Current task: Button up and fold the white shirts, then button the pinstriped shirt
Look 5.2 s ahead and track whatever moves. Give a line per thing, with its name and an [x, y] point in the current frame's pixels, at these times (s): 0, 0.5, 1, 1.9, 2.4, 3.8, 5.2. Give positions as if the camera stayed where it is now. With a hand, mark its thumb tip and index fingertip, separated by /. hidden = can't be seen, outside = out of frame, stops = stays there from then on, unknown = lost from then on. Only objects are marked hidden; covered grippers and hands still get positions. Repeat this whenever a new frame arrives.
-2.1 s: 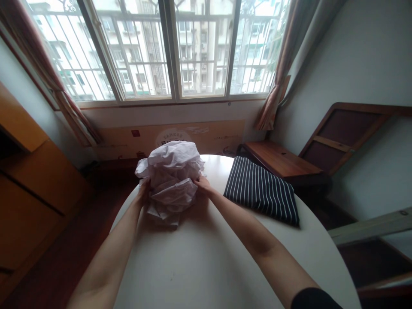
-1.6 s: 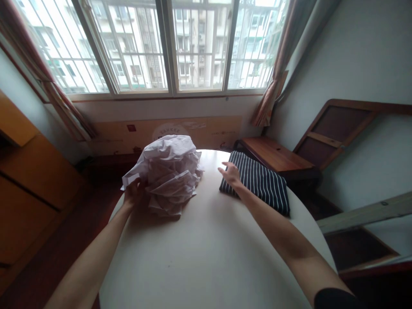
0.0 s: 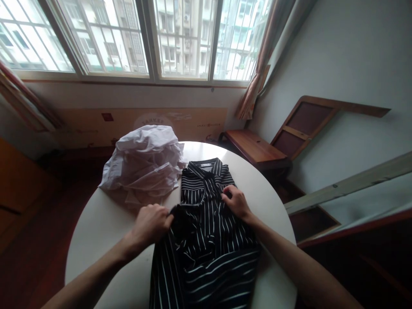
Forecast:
black pinstriped shirt: [207, 232] [196, 226] [192, 230] [192, 233] [192, 234] [193, 231] [189, 233]
left hand: [173, 216]/[164, 227] [170, 195]/[178, 188] [200, 189]/[189, 193] [194, 173]/[194, 174] [205, 187]/[202, 184] [204, 181]/[204, 180] [193, 172]/[193, 170]
right hand: [224, 195]/[224, 195] [235, 175]/[233, 169] [208, 172]/[208, 174] [211, 176]/[209, 176] [211, 181]/[208, 181] [208, 181]/[207, 182] [215, 170]/[214, 171]

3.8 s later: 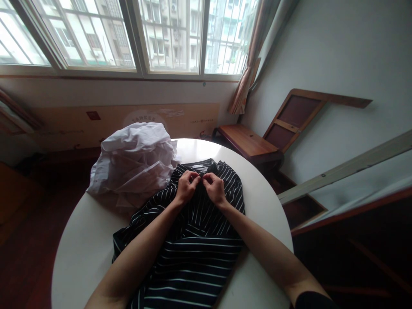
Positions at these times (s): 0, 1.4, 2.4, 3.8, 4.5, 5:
left hand: [199, 178]/[199, 177] [187, 170]/[186, 168] [198, 189]/[194, 190] [195, 197]/[192, 197] [198, 199]/[191, 192] [190, 193]/[193, 193]
right hand: [203, 179]/[202, 179] [209, 167]/[209, 168] [199, 189]/[197, 190] [202, 171]/[202, 169] [253, 183]/[246, 187] [198, 210]/[195, 199]

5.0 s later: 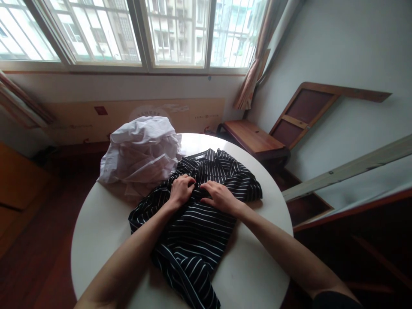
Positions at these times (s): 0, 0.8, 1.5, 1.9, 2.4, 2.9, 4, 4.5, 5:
black pinstriped shirt: [194, 219] [202, 222] stops
left hand: [194, 184]/[197, 185] [192, 179]/[196, 177] [191, 178]/[193, 172] [199, 179]/[199, 178] [199, 179]/[199, 179] [199, 181]/[199, 175] [175, 194]/[181, 198] [195, 189]/[194, 189] [200, 179]/[198, 181]
right hand: [201, 200]/[198, 190] [205, 181]/[204, 181] [198, 178]/[199, 179] [200, 178]/[201, 179] [202, 178]/[201, 180] [200, 177]/[200, 180] [213, 190]/[204, 184] [200, 194]/[198, 190] [200, 183]/[200, 184]

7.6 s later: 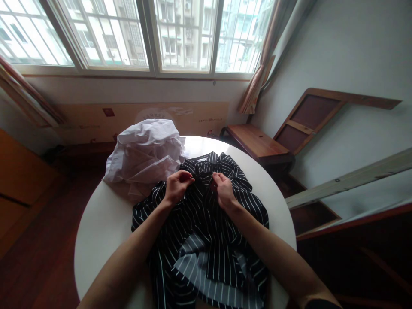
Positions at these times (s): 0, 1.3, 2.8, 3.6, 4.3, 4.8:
black pinstriped shirt: [202, 225] [202, 222] [202, 221] [202, 216] [204, 219] [203, 220]
left hand: [195, 180]/[193, 177] [203, 181]/[202, 178] [205, 178]/[207, 180] [186, 168]/[186, 167] [203, 180]/[205, 178] [202, 178]/[203, 178]
right hand: [214, 173]/[213, 178] [204, 180]/[203, 180] [207, 179]/[207, 180] [228, 165]/[227, 171] [227, 157]/[224, 161] [206, 179]/[204, 178]

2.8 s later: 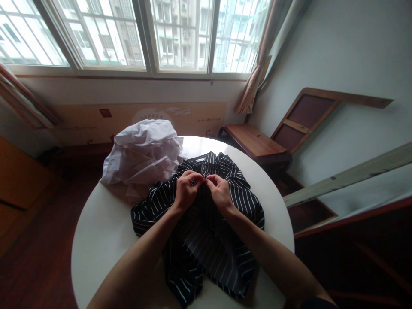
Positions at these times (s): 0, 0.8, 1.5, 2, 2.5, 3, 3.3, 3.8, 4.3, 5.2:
black pinstriped shirt: [201, 221] [200, 217] [203, 220] [202, 221] [201, 219] [202, 221] [201, 220] [203, 213] [197, 213] [145, 134]
left hand: [203, 179]/[205, 180] [184, 169]/[183, 168] [201, 180]/[203, 179] [200, 178]/[201, 179] [203, 181]/[202, 181] [204, 185]/[208, 183] [203, 185]/[204, 177] [145, 166]/[139, 157] [191, 226]/[187, 194] [126, 133]/[121, 127]
right hand: [205, 179]/[205, 180] [226, 164]/[225, 171] [224, 157]/[222, 161] [204, 179]/[202, 178] [203, 182]/[205, 182] [203, 183]/[203, 183] [206, 179]/[205, 181] [244, 169]/[253, 162] [212, 209]/[208, 210] [163, 132]/[164, 126]

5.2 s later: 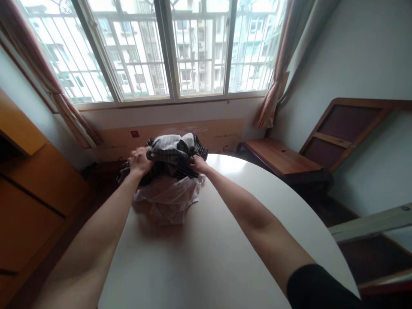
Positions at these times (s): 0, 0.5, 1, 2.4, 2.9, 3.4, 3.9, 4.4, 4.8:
black pinstriped shirt: [171, 156] [176, 162] [173, 173] [178, 166] [187, 216] [211, 243] [215, 249] [223, 247] [229, 266]
left hand: [155, 155]/[151, 150] [150, 177]/[146, 170] [191, 250]/[192, 203] [159, 156]/[160, 159] [259, 259]/[261, 258] [215, 233]/[213, 213] [197, 194]/[190, 184] [187, 188]/[188, 184] [183, 199]/[187, 194]

